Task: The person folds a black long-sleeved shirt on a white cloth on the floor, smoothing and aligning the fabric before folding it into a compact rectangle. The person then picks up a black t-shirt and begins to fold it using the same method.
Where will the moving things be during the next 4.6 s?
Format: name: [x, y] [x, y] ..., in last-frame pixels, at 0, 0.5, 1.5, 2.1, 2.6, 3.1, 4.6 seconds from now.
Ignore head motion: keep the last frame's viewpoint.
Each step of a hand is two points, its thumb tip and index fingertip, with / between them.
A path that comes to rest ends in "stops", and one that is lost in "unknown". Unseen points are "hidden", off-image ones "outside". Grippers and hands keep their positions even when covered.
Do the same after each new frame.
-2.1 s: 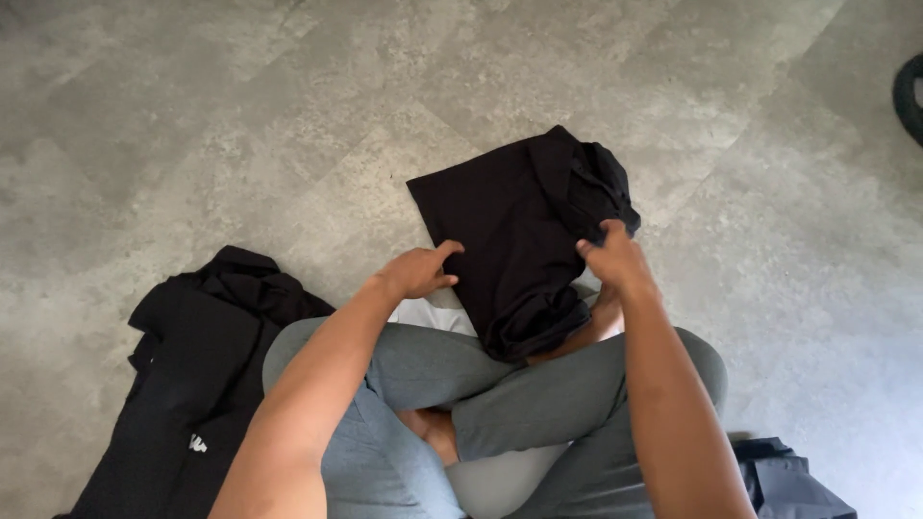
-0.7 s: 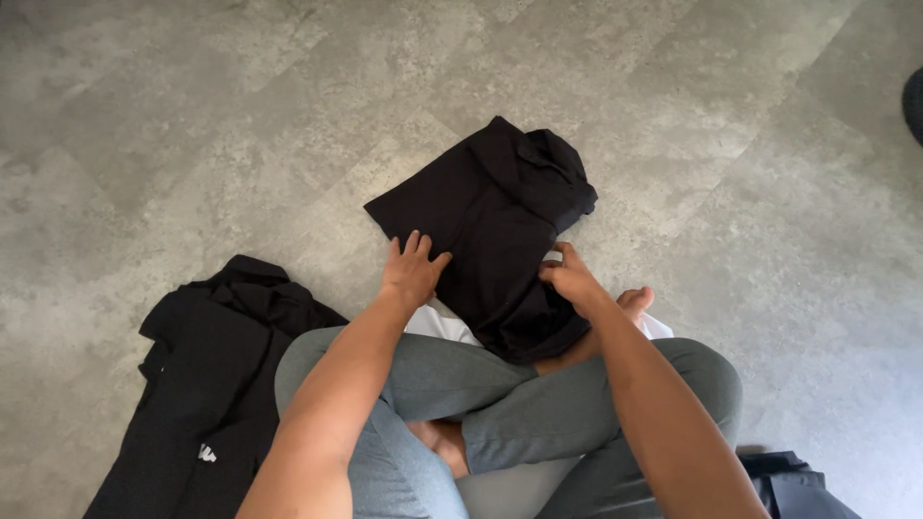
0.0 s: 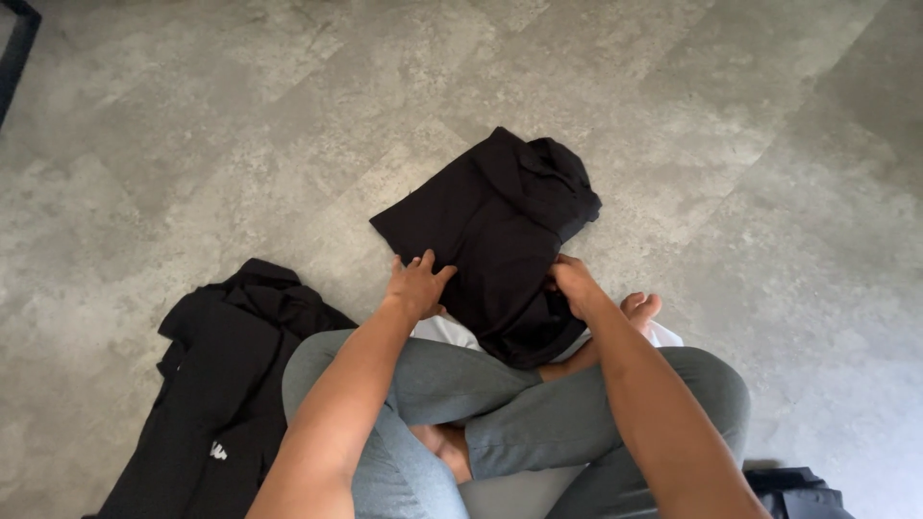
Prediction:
black shirt with white lettering: [500, 239] [504, 245] [522, 237] [518, 233] [516, 229] [516, 210] [504, 170]
left hand: [443, 310]/[452, 269] [429, 302]/[436, 260] [428, 308]/[420, 260] [497, 295]/[492, 260] [528, 294]/[531, 247] [479, 131]/[459, 97] [476, 292]/[476, 228]
right hand: [544, 275]/[538, 265] [625, 236]/[633, 233] [560, 315]/[560, 255] [531, 321]/[519, 267] [526, 354]/[512, 273] [531, 343]/[511, 268] [539, 282]/[518, 226]

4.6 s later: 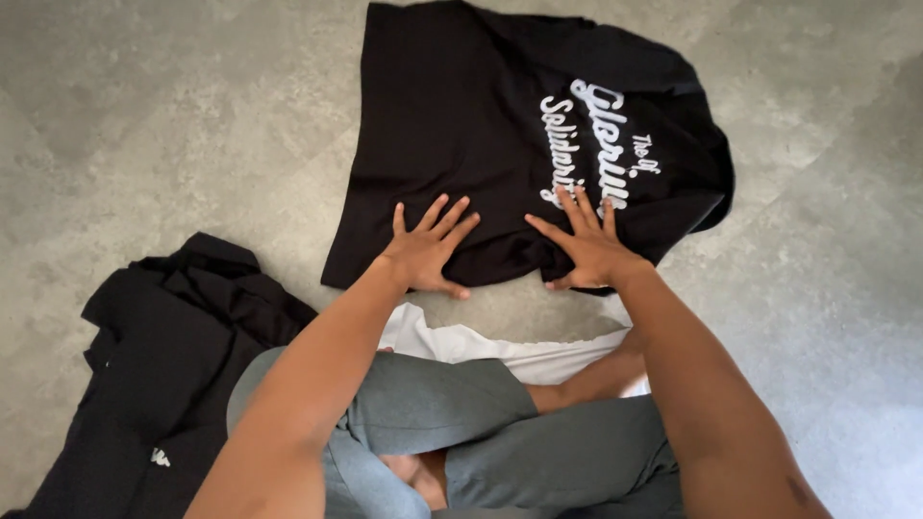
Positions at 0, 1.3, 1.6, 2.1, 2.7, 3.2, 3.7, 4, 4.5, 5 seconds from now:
black shirt with white lettering: [519, 151] [530, 176] [534, 171] [534, 189] [535, 186] [534, 175] [535, 177] [540, 188] stops
left hand: [471, 299]/[477, 219] [360, 287]/[331, 265] [341, 270]/[341, 256] [331, 267]/[320, 245] [318, 249]/[308, 229] [318, 254]/[310, 236] [335, 270]/[334, 256] [352, 293]/[360, 281] [356, 290]/[362, 277] [356, 291]/[365, 275]
right hand: [545, 290]/[528, 220] [686, 287]/[732, 263] [693, 267]/[697, 261] [652, 309]/[679, 266] [618, 332]/[665, 250] [621, 302]/[649, 236] [751, 260]/[762, 269] [766, 304]/[769, 291] [762, 289]/[782, 279] [669, 304]/[660, 276]

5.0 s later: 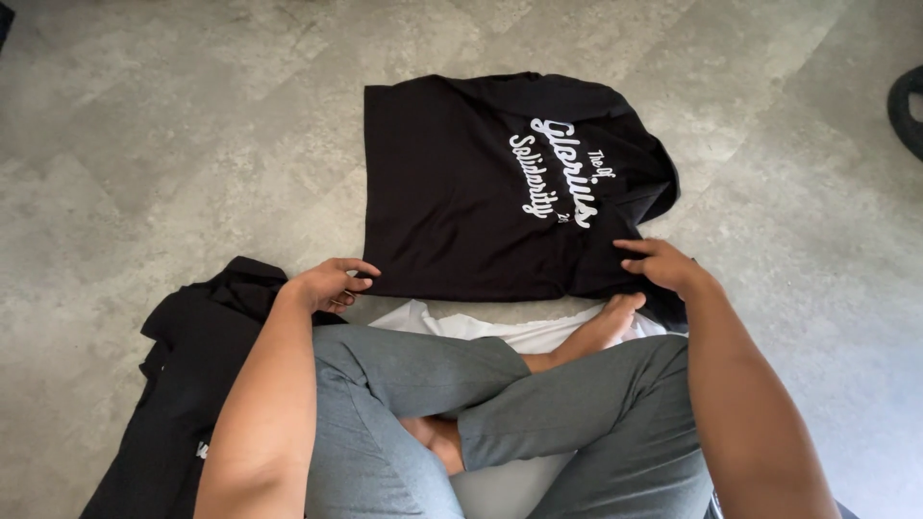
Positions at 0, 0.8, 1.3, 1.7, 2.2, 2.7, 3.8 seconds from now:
left hand: [370, 286]/[376, 275] [373, 288]/[368, 280] [426, 282]/[425, 233] [425, 266]/[418, 216] [425, 266]/[414, 213] [414, 276]/[394, 211] [422, 227]/[394, 182]
right hand: [623, 262]/[615, 244] [664, 262]/[663, 253] [586, 249]/[590, 223] [560, 258]/[579, 215] [585, 236]/[636, 215] [597, 219]/[635, 201] [529, 222]/[560, 190]

